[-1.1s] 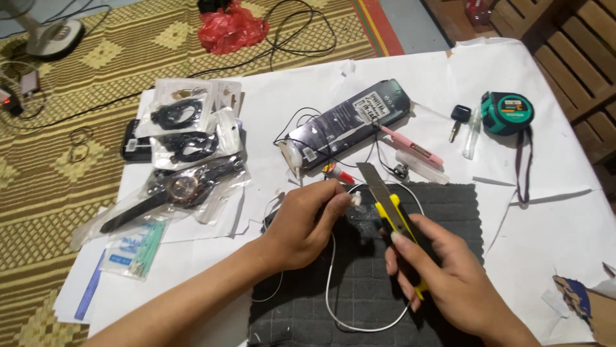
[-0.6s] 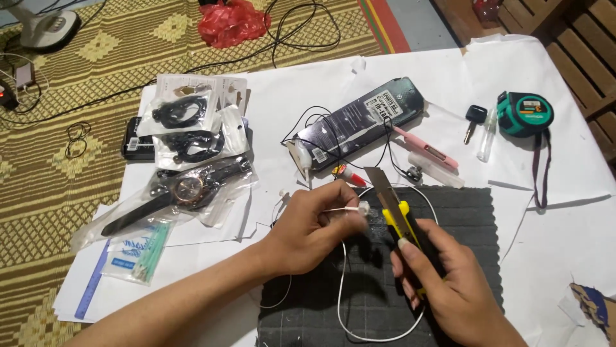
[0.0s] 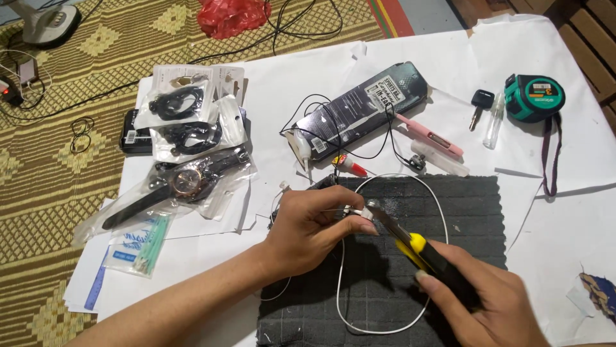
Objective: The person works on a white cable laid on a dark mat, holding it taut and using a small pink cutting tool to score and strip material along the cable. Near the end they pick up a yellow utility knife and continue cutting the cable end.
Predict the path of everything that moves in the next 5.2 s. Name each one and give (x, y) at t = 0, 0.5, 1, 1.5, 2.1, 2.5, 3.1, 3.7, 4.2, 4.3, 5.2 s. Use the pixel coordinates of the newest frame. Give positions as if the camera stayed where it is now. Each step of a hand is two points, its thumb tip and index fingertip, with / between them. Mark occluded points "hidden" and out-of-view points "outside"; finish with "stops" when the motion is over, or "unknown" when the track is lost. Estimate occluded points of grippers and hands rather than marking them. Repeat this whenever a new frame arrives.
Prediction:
yellow and black utility knife: (425, 254) (439, 254) (437, 252) (426, 244) (404, 252) (396, 256) (387, 256) (382, 251) (374, 252) (375, 252) (389, 253)
left hand: (370, 229)/(366, 217) (374, 231)/(368, 217) (374, 231)/(370, 218) (367, 218)/(368, 219) (360, 197)/(364, 208) (355, 192)/(358, 210) (354, 194)/(356, 209) (351, 200)/(349, 213) (351, 191)/(350, 204) (351, 192)/(344, 210) (344, 179)/(349, 200)
right hand: (428, 286)/(421, 250) (446, 286)/(440, 244) (444, 279)/(437, 243) (434, 272)/(428, 256) (413, 275)/(393, 268) (403, 278)/(385, 258) (392, 277)/(377, 253) (385, 262)/(367, 240) (377, 271)/(363, 243) (377, 267)/(360, 241) (396, 259)/(371, 239)

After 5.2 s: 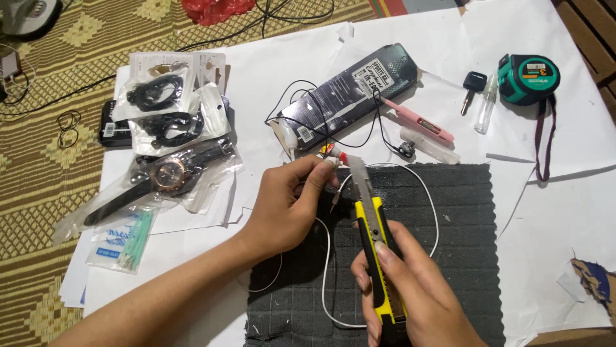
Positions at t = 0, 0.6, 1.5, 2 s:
yellow and black utility knife: (377, 243) (367, 247) stops
right hand: (384, 248)/(360, 229) (373, 262)/(353, 237) (369, 261)/(354, 239) (362, 262)/(348, 242)

